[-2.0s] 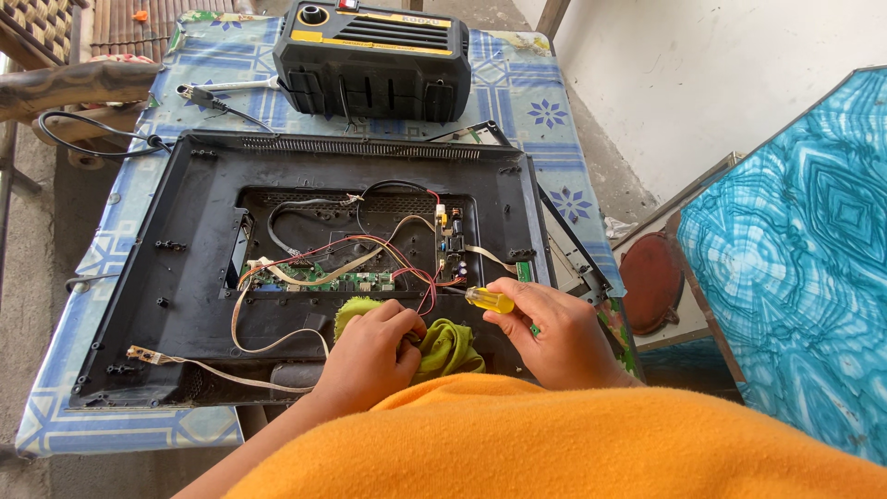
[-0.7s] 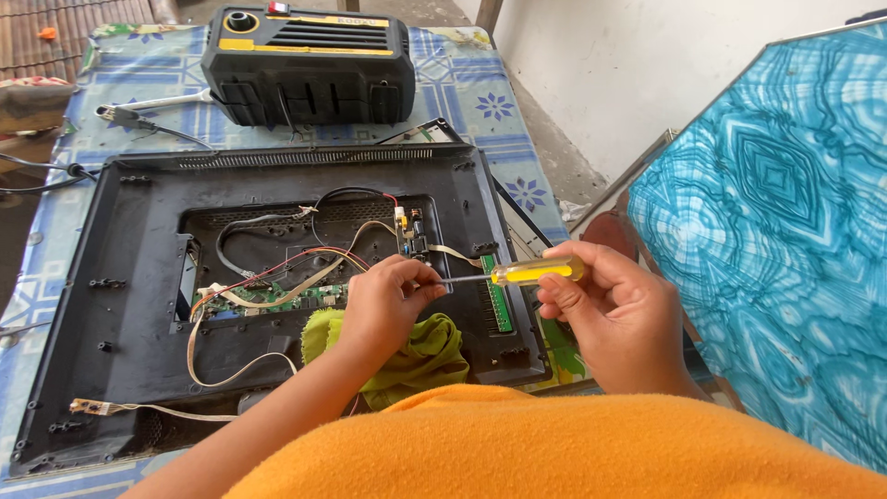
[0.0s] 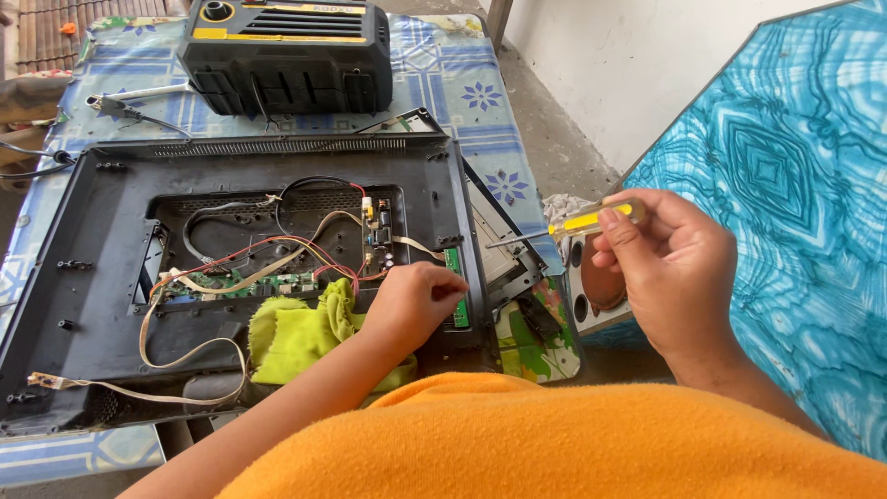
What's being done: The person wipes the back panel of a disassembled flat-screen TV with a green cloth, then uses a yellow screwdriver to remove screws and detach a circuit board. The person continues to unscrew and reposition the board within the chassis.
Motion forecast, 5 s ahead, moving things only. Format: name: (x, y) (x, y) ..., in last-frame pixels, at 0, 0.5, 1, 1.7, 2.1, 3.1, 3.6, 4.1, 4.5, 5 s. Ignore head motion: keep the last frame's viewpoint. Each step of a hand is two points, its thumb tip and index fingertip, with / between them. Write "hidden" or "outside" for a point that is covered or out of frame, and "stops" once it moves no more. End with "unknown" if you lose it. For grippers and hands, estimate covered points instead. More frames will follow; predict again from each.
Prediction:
yellow screwdriver: (579, 225) (592, 238) (579, 239) (544, 274) (546, 273) (543, 269) (524, 277) (507, 279) (494, 258) (492, 284)
left hand: (460, 297)/(463, 285) (467, 316)/(470, 300) (448, 315)/(453, 311) (444, 313)/(449, 310) (452, 310)/(450, 313) (452, 324)/(456, 305) (452, 325)/(451, 304) (459, 326)/(456, 308) stops
right hand: (607, 215)/(604, 208) (613, 230)/(609, 221) (599, 234)/(596, 224) (562, 269)/(555, 256) (563, 269)/(558, 256) (562, 265)/(555, 252) (540, 271)/(536, 258) (505, 269)/(533, 267) (485, 265)/(469, 218) (485, 266)/(535, 263)

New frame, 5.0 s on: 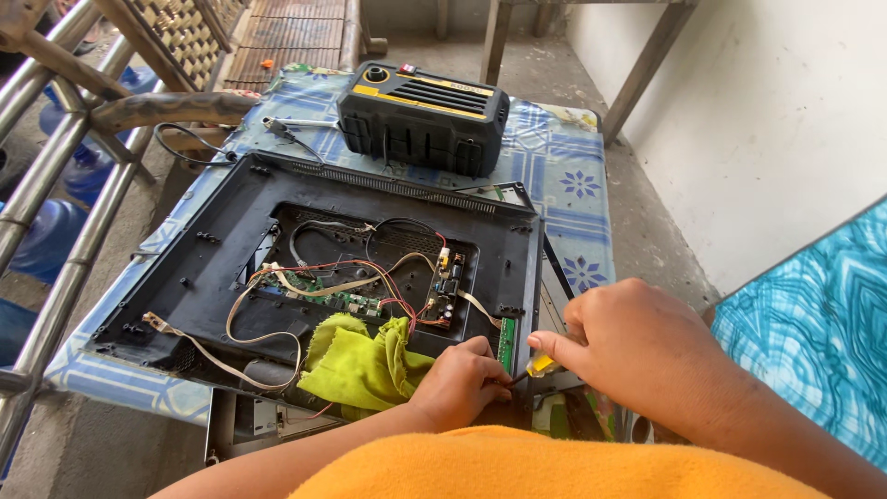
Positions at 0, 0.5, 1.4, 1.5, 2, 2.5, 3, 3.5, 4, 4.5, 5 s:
left hand: (504, 396)/(507, 381) (502, 397)/(508, 383) (508, 401)/(502, 389) (507, 401)/(504, 391) (504, 402)/(505, 390) (502, 401)/(505, 390) (504, 404)/(505, 391) (505, 406)/(506, 393) stops
right hand: (538, 344)/(590, 358) (552, 369)/(566, 353) (571, 371)/(569, 352) (566, 371)/(582, 358) (557, 384)/(546, 355) (555, 375)/(575, 351) (554, 379)/(580, 370) (575, 389)/(567, 372) (559, 384)/(570, 372) (557, 364)/(552, 372) (551, 385)/(557, 370)

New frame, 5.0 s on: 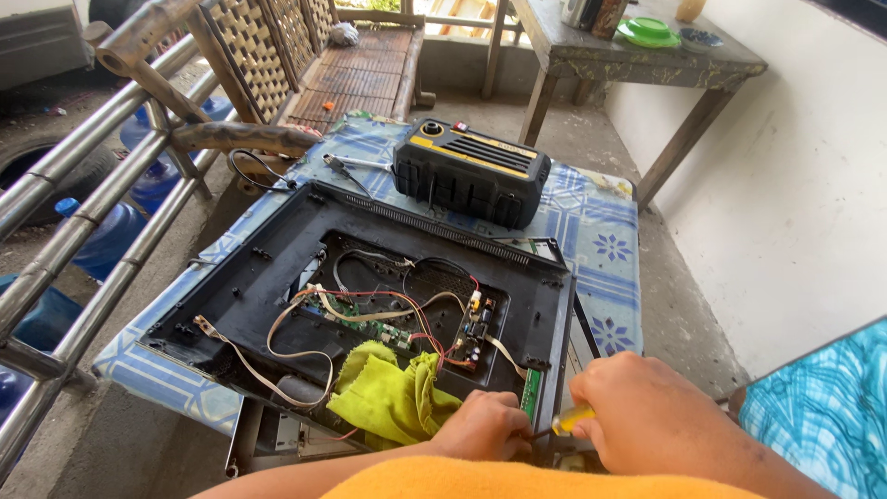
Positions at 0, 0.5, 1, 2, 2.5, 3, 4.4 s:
left hand: (527, 451)/(526, 439) (527, 443)/(524, 433) (528, 455)/(526, 424) (529, 444)/(516, 436) (529, 446)/(518, 438) (528, 444)/(523, 430) (524, 458)/(525, 419)
right hand: (577, 433)/(584, 419) (580, 438)/(567, 400) (570, 405)/(611, 423) (572, 422)/(579, 387) (564, 397)/(616, 432) (566, 410)/(596, 417) (588, 413)/(609, 422)

